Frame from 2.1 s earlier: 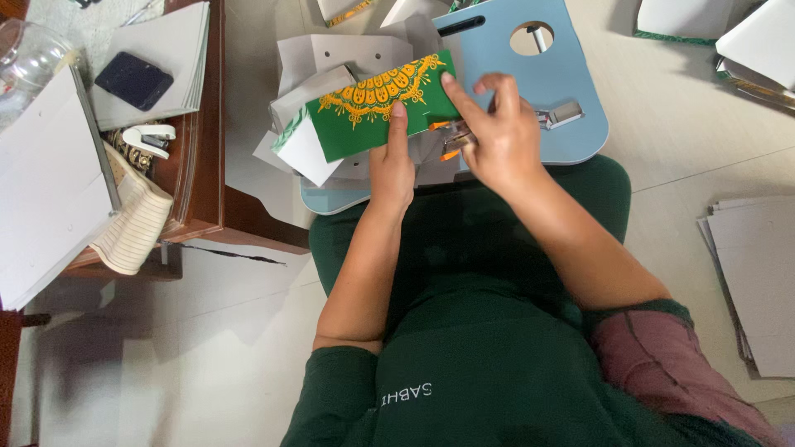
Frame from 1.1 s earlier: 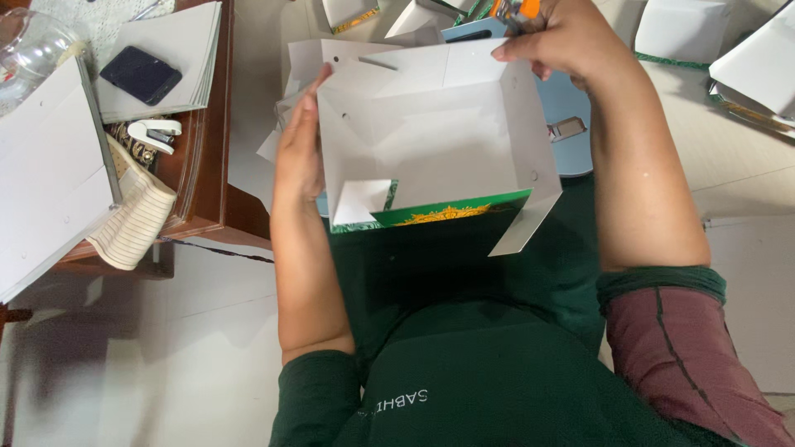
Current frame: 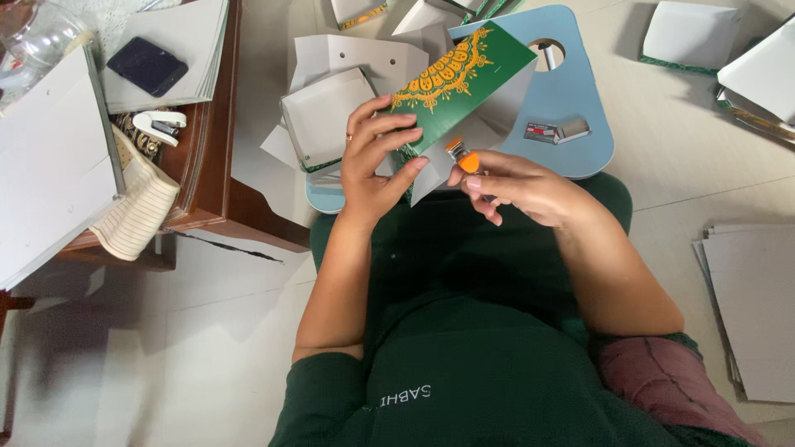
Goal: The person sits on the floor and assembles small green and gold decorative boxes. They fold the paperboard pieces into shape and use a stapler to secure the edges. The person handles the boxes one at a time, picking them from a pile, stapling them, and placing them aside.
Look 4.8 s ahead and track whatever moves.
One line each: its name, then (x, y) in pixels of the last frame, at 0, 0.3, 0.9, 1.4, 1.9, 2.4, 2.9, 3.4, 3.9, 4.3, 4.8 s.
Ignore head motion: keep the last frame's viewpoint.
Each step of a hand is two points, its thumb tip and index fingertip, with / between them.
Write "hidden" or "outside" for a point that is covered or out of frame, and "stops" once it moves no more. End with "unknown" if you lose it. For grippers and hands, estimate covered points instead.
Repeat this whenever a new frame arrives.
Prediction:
deep green and gold box: (460, 93) (470, 98) (470, 102) (480, 106) (480, 102) (474, 98) (475, 103) (477, 107) (477, 107) (478, 107) (482, 102)
orange and metal stapler: (466, 159) (470, 173) (501, 146) (518, 137) (521, 137) (497, 141) (461, 184) (458, 179) (462, 170) (467, 168) (458, 161)
left hand: (428, 160)/(417, 135) (436, 177)/(429, 153) (441, 184)/(432, 160) (447, 188)/(422, 126) (445, 175)/(426, 117) (447, 178)/(428, 125) (439, 184)/(425, 129) (437, 182)/(429, 131) (442, 185)/(432, 132) (441, 185)/(432, 131) (441, 187)/(445, 173)
right hand: (470, 179)/(455, 181) (471, 170)/(454, 183) (474, 160)/(468, 162) (481, 140)/(493, 145) (482, 139)/(492, 140) (471, 158)/(475, 149) (460, 184)/(445, 191) (456, 172)/(445, 186) (461, 165)/(449, 179) (467, 162)/(454, 176) (461, 162)/(449, 170)

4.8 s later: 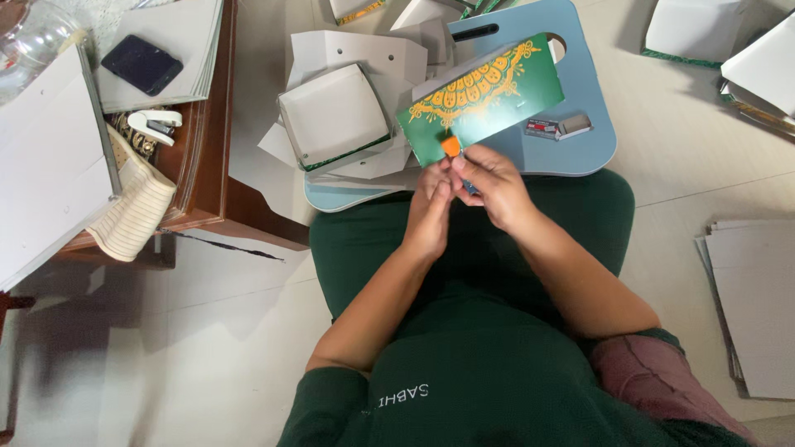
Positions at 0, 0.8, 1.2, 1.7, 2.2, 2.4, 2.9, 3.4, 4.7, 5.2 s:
deep green and gold box: (481, 97) (480, 116) (480, 130) (517, 83) (555, 73) (520, 102) (461, 134) (433, 136) (461, 132) (407, 122)
orange and metal stapler: (456, 158) (452, 168) (472, 231) (629, 53) (661, 77) (612, 102) (527, 153) (490, 179) (524, 232) (494, 165)
left hand: (439, 185)/(442, 169) (440, 159)/(452, 168) (419, 130)/(432, 116) (442, 144)/(437, 126) (427, 162)/(414, 120) (435, 139)/(368, 84) (397, 113)/(383, 71) (451, 129)/(460, 89) (463, 139)/(483, 136) (421, 121)/(424, 110)
right hand: (460, 159)/(447, 167) (451, 174)/(451, 193) (476, 233)/(474, 205) (597, 81)/(618, 45) (600, 101)/(630, 63) (562, 127)/(589, 93) (494, 163)/(516, 125) (487, 151)/(500, 149) (542, 161)/(546, 193) (478, 187)/(488, 171)

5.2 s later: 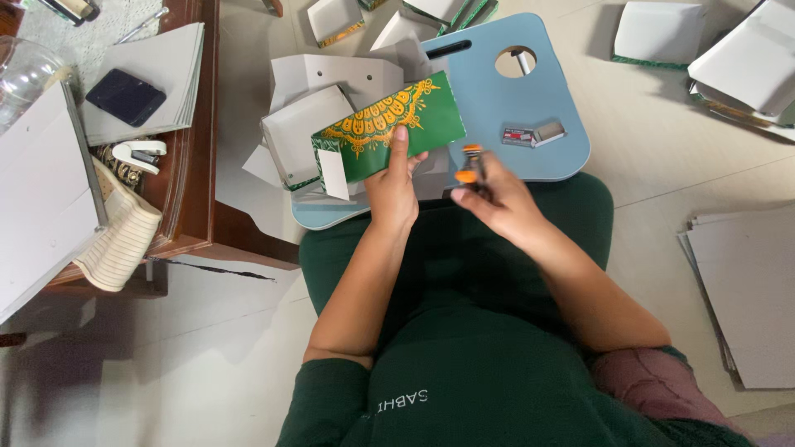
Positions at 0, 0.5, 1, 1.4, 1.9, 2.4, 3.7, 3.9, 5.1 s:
deep green and gold box: (388, 134) (400, 143) (404, 136) (407, 141) (388, 130) (446, 170) (422, 162) (430, 147) (439, 97)
orange and metal stapler: (472, 171) (432, 172) (436, 169) (445, 175) (470, 189) (516, 76) (461, 134) (429, 176) (452, 177)
left hand: (400, 132)/(403, 122) (409, 145)/(414, 143) (430, 161)/(434, 168) (438, 160)/(440, 170) (381, 133)/(395, 120) (378, 149)/(376, 144) (388, 131)/(376, 123) (418, 149)/(397, 138) (414, 174)/(410, 135)
right hand: (458, 193)/(467, 177) (432, 178)/(431, 186) (437, 179)/(441, 196) (442, 179)/(439, 194) (463, 199)/(476, 186) (507, 99)/(521, 97) (468, 133)/(470, 119) (438, 155)/(443, 150) (457, 170)/(438, 189)

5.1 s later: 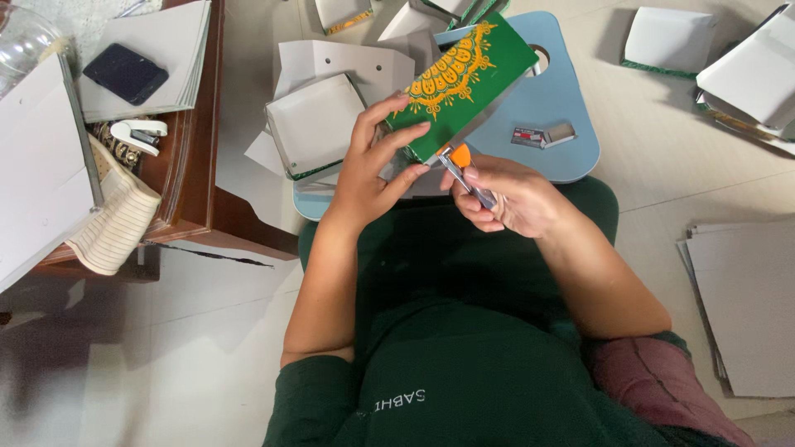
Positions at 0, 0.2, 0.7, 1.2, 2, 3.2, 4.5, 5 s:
deep green and gold box: (460, 89) (453, 81) (469, 90) (484, 86) (493, 84) (502, 100) (472, 123) (476, 116)
orange and metal stapler: (467, 174) (462, 167) (455, 149) (443, 152) (446, 160) (450, 164) (504, 191) (550, 113)
left hand: (428, 169)/(427, 129) (424, 166)/(422, 129) (424, 169)/(413, 130) (440, 160)/(442, 155) (434, 158)/(447, 155) (438, 168)/(447, 155) (470, 160)/(472, 142) (472, 125)/(470, 122)
right hand: (473, 167)/(451, 185) (469, 159)/(450, 180) (457, 144)/(445, 163) (447, 162)/(435, 165) (449, 166)/(441, 180) (452, 173)/(450, 187) (491, 165)/(498, 149) (503, 125)/(513, 114)

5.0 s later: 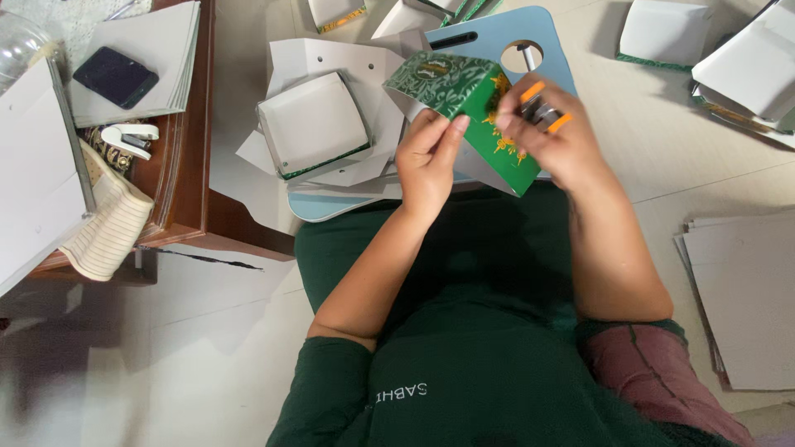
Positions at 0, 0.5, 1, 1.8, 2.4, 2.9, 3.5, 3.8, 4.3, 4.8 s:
deep green and gold box: (470, 114) (466, 111) (489, 110) (502, 147) (515, 23) outside stops
orange and metal stapler: (544, 109) (502, 126) (557, 137) (558, 48) (523, 75) (479, 85) (558, 51) (574, 13) (509, 75) (539, 48)
shallow green and gold box lid: (314, 123) (314, 123) (314, 123) (314, 123) (312, 122) (374, 77) (485, 71) (512, 32) (504, 26) (435, 29)
shallow green-edged box lids with white inside: hidden hidden hidden hidden hidden (373, 99) (339, 69) (343, 103) stops
left hand: (466, 124)/(464, 121) (476, 122)/(471, 121) (452, 92)/(459, 100) (305, 158)/(273, 145) (283, 148)/(271, 143) (325, 109)/(324, 106) (298, 114)/(284, 97) (326, 99)/(295, 71) (445, 50)/(455, 16) (332, 64)/(329, 50)
right hand: (497, 123)/(507, 111) (491, 130)/(494, 110) (547, 136)/(553, 96) (559, 70)/(571, 67) (504, 85)/(509, 86) (457, 90)/(460, 77) (544, 56)/(551, 41) (566, 26)/(568, 0) (515, 69)/(499, 36) (509, 49)/outside

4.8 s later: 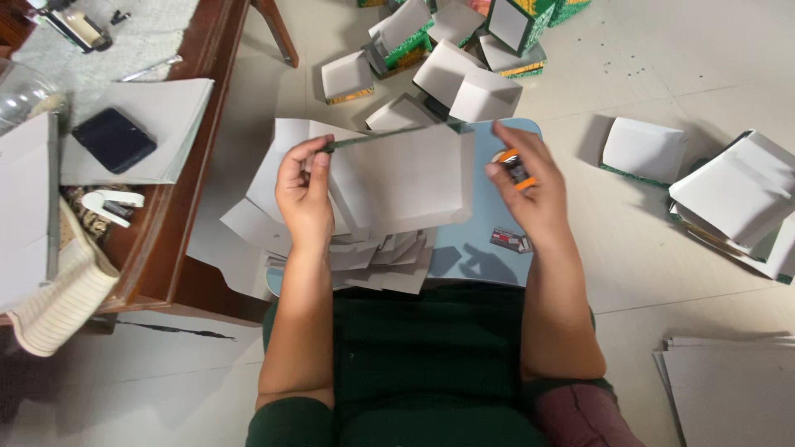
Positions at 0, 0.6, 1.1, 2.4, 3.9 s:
orange and metal stapler: (514, 170) (460, 172) (429, 260) (422, 212) (462, 215)
shallow green and gold box lid: (400, 180) (366, 204) (355, 229) (389, 178) (412, 219)
left hand: (324, 155)/(322, 143) (312, 193)/(285, 177) (404, 218)/(410, 221) (410, 206)/(420, 200) (368, 253)/(376, 259)
right hand: (487, 166)/(496, 125) (443, 173)/(441, 164) (428, 241)/(414, 220) (416, 221)/(411, 219) (463, 190)/(465, 163)

